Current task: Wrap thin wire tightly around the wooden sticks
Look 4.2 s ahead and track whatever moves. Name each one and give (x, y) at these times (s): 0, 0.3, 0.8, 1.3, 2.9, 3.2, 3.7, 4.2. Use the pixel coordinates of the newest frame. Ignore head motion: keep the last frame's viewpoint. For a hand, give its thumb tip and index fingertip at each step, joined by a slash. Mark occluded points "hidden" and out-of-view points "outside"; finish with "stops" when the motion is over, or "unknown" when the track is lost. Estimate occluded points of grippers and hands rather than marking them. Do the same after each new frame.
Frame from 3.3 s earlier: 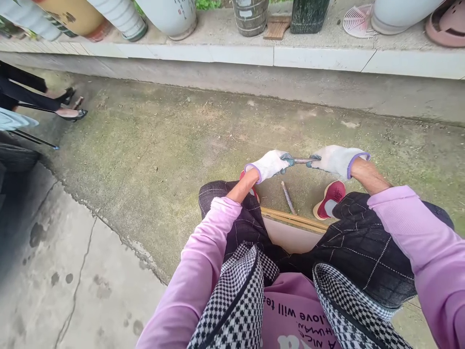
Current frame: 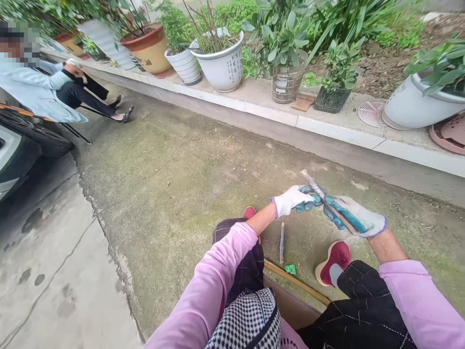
wooden stick wrapped with wire: (327, 201) (334, 204) (326, 185) (318, 215) (323, 195) (334, 187) (322, 218) (326, 201)
left hand: (319, 200)/(322, 199) (327, 203)/(328, 202) (321, 189)/(321, 189) (308, 199)/(310, 200) (316, 206)/(317, 206) (317, 200)/(320, 203) (310, 206)/(311, 210) unknown
right hand: (323, 199)/(327, 212) (329, 200)/(336, 212) (323, 192)/(328, 195) (326, 226)/(324, 224) (321, 201)/(327, 205) (332, 195)/(330, 195) (330, 230)/(331, 230) (325, 208)/(329, 211)

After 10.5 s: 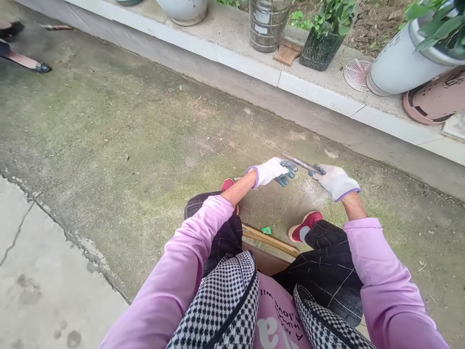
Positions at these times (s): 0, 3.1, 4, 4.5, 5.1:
wooden stick wrapped with wire: hidden (237, 172) (251, 163) stops
left hand: (290, 173)/(297, 171) (287, 182)/(284, 186) (285, 183)/(281, 186) (293, 183)/(299, 182) (294, 177)/(299, 178)

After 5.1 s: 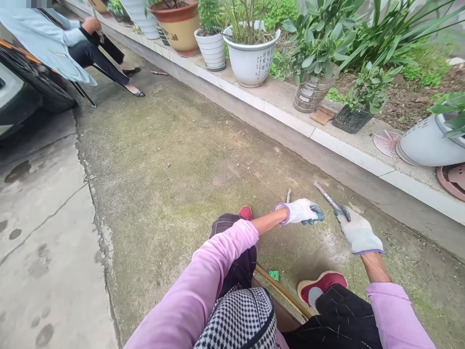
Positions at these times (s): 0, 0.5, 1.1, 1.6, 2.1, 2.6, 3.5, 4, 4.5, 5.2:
wooden stick wrapped with wire: (334, 205) (323, 231) (342, 201) (318, 237) (332, 220) (326, 234) (348, 217) (318, 235) (330, 225) (335, 225)
left hand: (319, 220)/(324, 221) (312, 217)/(314, 218) (319, 213)/(322, 215) unknown
right hand: (338, 211)/(335, 212) (327, 238)/(326, 244) (340, 205)/(338, 211) (325, 247)/(326, 250) (337, 223)/(339, 229) (333, 242)/(334, 249) (341, 216)/(342, 223) (324, 244)/(325, 251) (325, 230)/(327, 233) (333, 224)/(341, 238)

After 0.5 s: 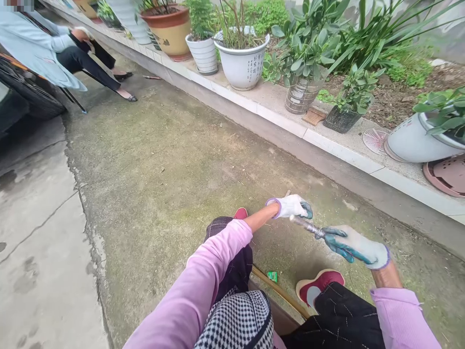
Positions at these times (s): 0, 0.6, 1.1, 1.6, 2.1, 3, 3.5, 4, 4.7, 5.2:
wooden stick wrapped with wire: (317, 231) (334, 200) (313, 237) (327, 219) (320, 234) (341, 215) (313, 235) (325, 224) stops
right hand: (321, 238)/(321, 244) (333, 204)/(331, 210) (320, 246)/(321, 249) (331, 222)/(334, 228) (327, 241)/(329, 248) (335, 215)/(336, 222) (318, 244)/(321, 251) (320, 229)/(322, 232) (326, 223)/(335, 237) (326, 223)/(332, 236)

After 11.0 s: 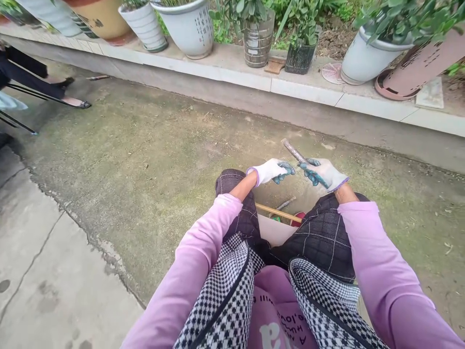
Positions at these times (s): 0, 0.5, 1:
wooden stick wrapped with wire: (302, 161) (293, 181) (298, 160)
right hand: (295, 165)/(300, 167) (297, 190)/(296, 189) (298, 159)/(299, 158)

